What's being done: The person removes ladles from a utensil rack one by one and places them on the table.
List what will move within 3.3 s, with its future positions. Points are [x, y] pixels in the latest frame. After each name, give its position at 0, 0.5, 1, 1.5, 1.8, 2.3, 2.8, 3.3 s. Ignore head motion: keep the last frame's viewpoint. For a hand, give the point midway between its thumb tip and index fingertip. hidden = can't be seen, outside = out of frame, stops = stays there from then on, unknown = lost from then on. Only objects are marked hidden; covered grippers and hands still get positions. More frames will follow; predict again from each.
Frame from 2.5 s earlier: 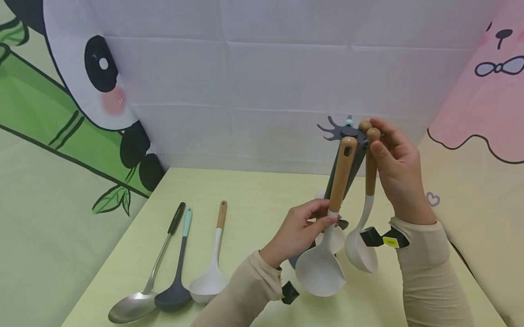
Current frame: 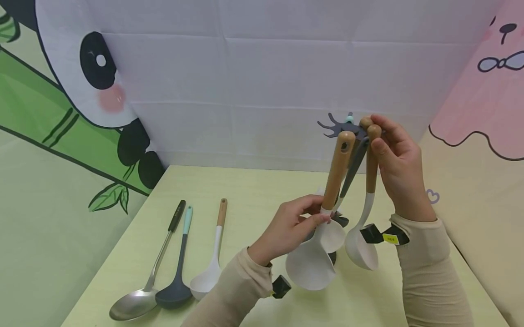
large white ladle with wooden handle: [324, 214] [306, 218] [287, 220] [278, 220] [274, 221] [264, 225] [261, 227] [256, 231]
left hand: [323, 210] [304, 212] [285, 211] [276, 209] [272, 208] [260, 208] [256, 206] [252, 208]
right hand: [364, 127] [362, 132] [359, 136] [358, 137] [362, 138] [361, 138] [367, 137] [367, 137]

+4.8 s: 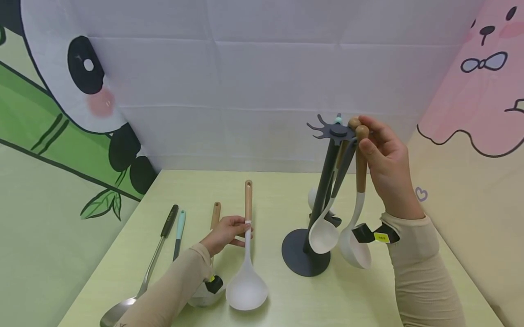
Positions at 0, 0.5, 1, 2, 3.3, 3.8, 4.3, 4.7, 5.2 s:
large white ladle with wooden handle: [248, 245] [243, 250] [269, 230] [265, 236] [221, 271] [222, 269] [226, 270] stops
left hand: [244, 225] [242, 228] [245, 226] [245, 230] [238, 238] [238, 238] [239, 238] [239, 237] [237, 233]
right hand: [351, 127] [351, 127] [354, 121] [354, 121] [351, 117] [345, 118] [349, 119] stops

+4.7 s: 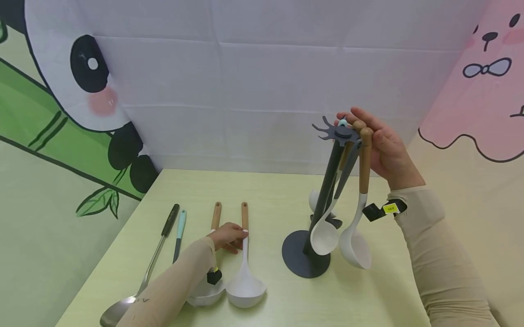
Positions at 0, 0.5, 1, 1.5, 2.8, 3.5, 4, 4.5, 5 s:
large white ladle with wooden handle: [245, 256] [244, 255] [248, 243] stops
white ladle with grey handle: [336, 199] [336, 199] [336, 199] [336, 199] [336, 199] [334, 195] [333, 195] [326, 194] [324, 195]
white ladle with curved neck and wooden handle: [363, 200] [363, 200] [363, 200] [362, 207] [359, 211] [358, 207] [354, 207] stops
dark grey rotating utensil rack: [323, 195] [324, 196] [326, 196] [327, 196] [331, 194] [334, 190] [333, 191] [332, 210] [332, 210]
left hand: [241, 236] [238, 232] [237, 220] [258, 201] [315, 194] [328, 195] [327, 194] [322, 193] [319, 194]
right hand: [354, 121] [356, 121] [360, 121] [362, 125] [367, 128] [369, 127] [368, 127] [364, 128] [363, 129]

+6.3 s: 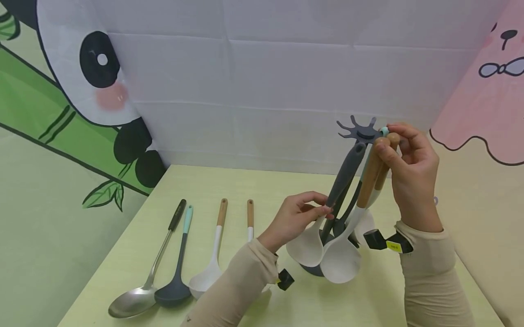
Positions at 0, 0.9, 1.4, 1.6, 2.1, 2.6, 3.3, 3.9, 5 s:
white ladle with grey handle: [328, 206] [276, 230] [250, 250] [250, 252] [258, 254] [258, 268] [256, 276] [251, 283] [248, 286]
left hand: [322, 208] [281, 223] [260, 236] [259, 237] [262, 239] [263, 252] [261, 261] [256, 268] [252, 269]
right hand: [373, 137] [359, 155] [345, 177] [345, 176] [350, 171] [350, 171] [349, 172] [343, 170] [344, 171]

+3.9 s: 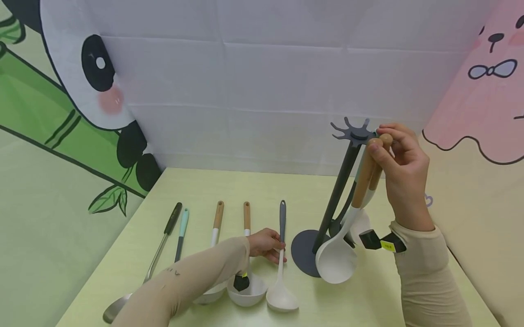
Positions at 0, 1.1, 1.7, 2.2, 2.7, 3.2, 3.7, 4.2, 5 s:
left hand: [278, 246] [273, 248] [275, 249] [273, 248] [281, 218] [304, 178] [314, 148] [342, 133] [345, 134]
right hand: [364, 140] [365, 141] [367, 141] [367, 141] [369, 142] [376, 151] [394, 192] [357, 219] [334, 221]

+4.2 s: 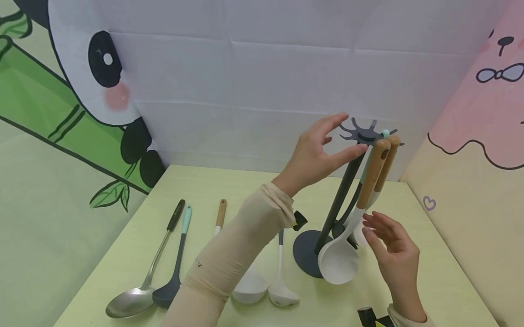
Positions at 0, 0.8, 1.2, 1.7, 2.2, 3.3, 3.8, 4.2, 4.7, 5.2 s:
white ladle with curved neck and wooden handle: [359, 212] [359, 213] [358, 212] [362, 211] [361, 210] [375, 218] [392, 222] [401, 222] [400, 227] [396, 232]
right hand: [360, 220] [337, 222] [337, 222] [341, 221] [340, 221] [354, 229] [371, 231] [380, 230] [380, 232] [378, 234]

